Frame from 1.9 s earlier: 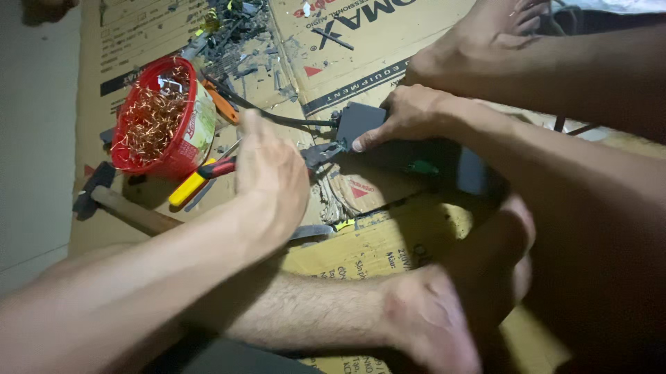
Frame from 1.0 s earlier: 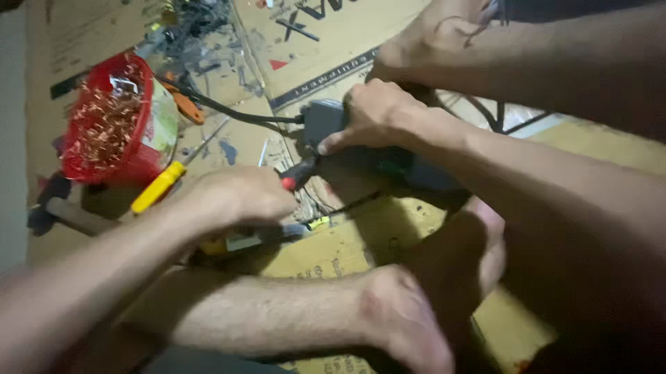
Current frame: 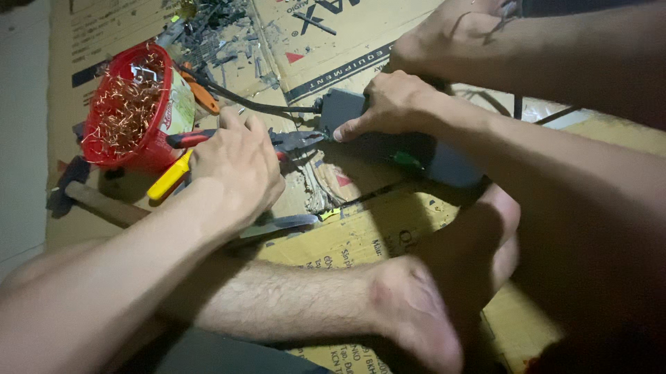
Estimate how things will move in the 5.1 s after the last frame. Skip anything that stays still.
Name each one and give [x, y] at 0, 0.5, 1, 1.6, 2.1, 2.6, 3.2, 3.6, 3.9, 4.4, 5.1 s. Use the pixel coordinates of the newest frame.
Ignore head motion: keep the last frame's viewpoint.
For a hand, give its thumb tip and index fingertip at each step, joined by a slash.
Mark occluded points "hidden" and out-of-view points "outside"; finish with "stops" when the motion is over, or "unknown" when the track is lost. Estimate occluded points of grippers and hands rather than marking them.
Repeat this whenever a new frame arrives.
red and black pliers: [258, 143] [261, 146] [270, 147] [277, 158] [278, 167] [291, 193] [289, 195] [260, 168] [258, 163] [262, 173] [281, 190]
left hand: [260, 160]/[245, 144] [275, 158]/[248, 149] [280, 155]/[266, 154] [279, 174]/[263, 182] [291, 184]/[283, 179] [296, 173]/[309, 173] [316, 190]/[318, 206] [280, 183]/[250, 165] [271, 180]/[256, 158] [279, 165]/[264, 164] [299, 199]/[302, 201]
right hand: [336, 130]/[374, 111] [338, 133]/[379, 117] [335, 130]/[373, 122] [338, 132]/[371, 114] [339, 130]/[369, 111] [334, 141]/[361, 107] [334, 138]/[371, 113] [331, 147]/[374, 111] [330, 146]/[377, 117] [331, 150]/[375, 112] [333, 140]/[365, 112]

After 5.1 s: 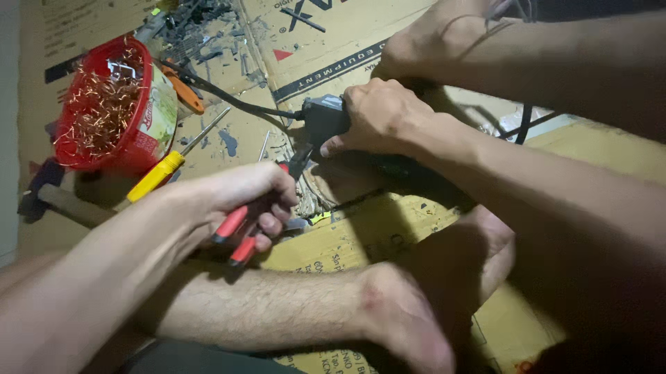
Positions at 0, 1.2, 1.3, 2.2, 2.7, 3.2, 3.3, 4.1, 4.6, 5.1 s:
red and black pliers: [268, 197] [263, 172] [244, 170] [263, 189] [283, 209] [242, 167] [241, 166] [244, 165] [249, 172] [269, 180]
left hand: [287, 207]/[290, 208] [265, 205]/[262, 190] [258, 198]/[236, 164] [283, 199]/[262, 202] [300, 214]/[302, 217] [257, 182]/[232, 165] [260, 182]/[237, 157] [256, 158]/[242, 164] [259, 168]/[246, 175] [287, 190]/[286, 198]
right hand: [322, 144]/[355, 115] [323, 146]/[364, 118] [324, 145]/[362, 116] [323, 144]/[359, 116] [319, 147]/[370, 119] [320, 148]/[370, 120] [319, 148]/[367, 115] [319, 146]/[371, 120] [318, 143]/[364, 121] [321, 139]/[360, 120]

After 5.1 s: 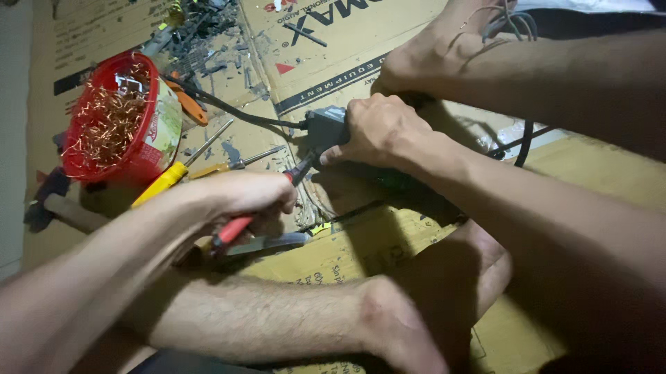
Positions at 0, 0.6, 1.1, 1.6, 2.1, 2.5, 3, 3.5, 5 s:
red and black pliers: [271, 193] [287, 206] [248, 222] [241, 229] [243, 227] [243, 227] [254, 227] [269, 231] [257, 170]
dark grey power adapter with cable: [381, 160] [386, 156] [382, 147] [370, 144] [379, 134] [382, 130] [367, 154] [368, 182] [387, 177]
left hand: [288, 203]/[288, 211] [289, 179]/[308, 178] [264, 211]/[270, 212] [253, 213]/[246, 218] [254, 212]/[248, 218] [255, 211]/[250, 217] [261, 202]/[278, 216] [274, 214]/[294, 222] [269, 179]/[254, 160]
right hand: [322, 153]/[360, 133] [325, 154]/[360, 127] [336, 164]/[353, 116] [308, 129]/[333, 112] [321, 107]/[343, 112] [326, 99]/[343, 106] [312, 142]/[338, 131] [310, 205]/[334, 145] [328, 168]/[365, 119]

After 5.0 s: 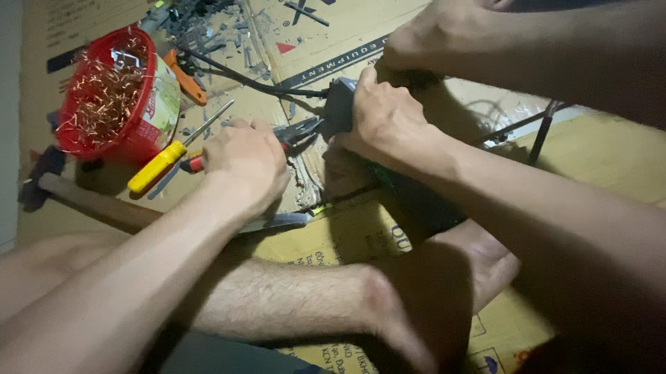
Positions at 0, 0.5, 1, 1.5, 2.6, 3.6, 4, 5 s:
red and black pliers: [258, 148] [259, 144] [272, 157] [266, 182] [258, 165] [267, 181] [305, 204] [260, 151]
left hand: [270, 156]/[254, 138] [271, 134]/[251, 148] [274, 170]/[263, 185] [296, 164]/[293, 171] [268, 178]/[244, 160] [297, 187]/[293, 193] [321, 169]/[317, 181] [275, 166]/[247, 151]
right hand: [330, 147]/[369, 96] [326, 145]/[370, 103] [326, 145]/[368, 105] [322, 160]/[364, 104] [337, 152]/[357, 103] [335, 158]/[356, 105] [328, 147]/[371, 98] [322, 153]/[365, 103]

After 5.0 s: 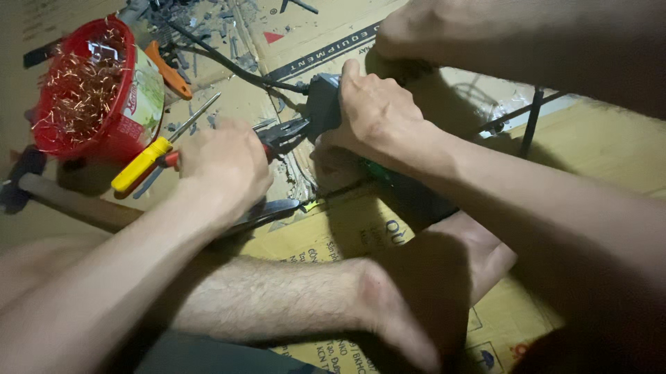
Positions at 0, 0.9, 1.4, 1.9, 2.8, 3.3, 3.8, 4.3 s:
red and black pliers: [248, 146] [238, 139] [246, 176] [256, 211] [301, 214] [353, 160] [281, 197] [277, 179]
dark grey power adapter with cable: [380, 151] [383, 155] [371, 154] [366, 156] [367, 152] [381, 137] [392, 135] [393, 137]
left hand: [264, 162]/[234, 146] [252, 138]/[227, 145] [277, 180]/[264, 191] [284, 182]/[273, 195] [290, 165]/[288, 182] [331, 112]/[334, 133] [301, 175]/[311, 194] [304, 165]/[306, 182]
right hand: [312, 147]/[356, 94] [317, 144]/[358, 97] [322, 157]/[349, 99] [313, 176]/[336, 106] [315, 164]/[336, 107] [354, 104]/[356, 92] [322, 132]/[363, 85] [322, 128]/[352, 96]

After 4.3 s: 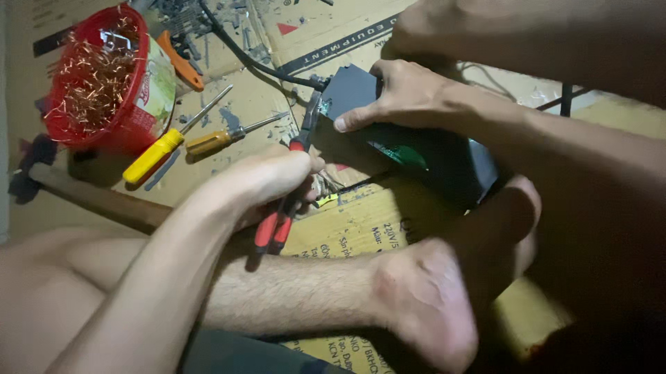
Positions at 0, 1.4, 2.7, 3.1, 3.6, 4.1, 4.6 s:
red and black pliers: [291, 177] [285, 173] [279, 165] [275, 164] [280, 158] [285, 163] [277, 166]
left hand: [319, 163]/[320, 181] [319, 167]/[303, 196] [298, 179]/[289, 189] [290, 191]/[282, 193] [290, 166]/[284, 182] [290, 188]/[283, 194] [291, 174]/[272, 185]

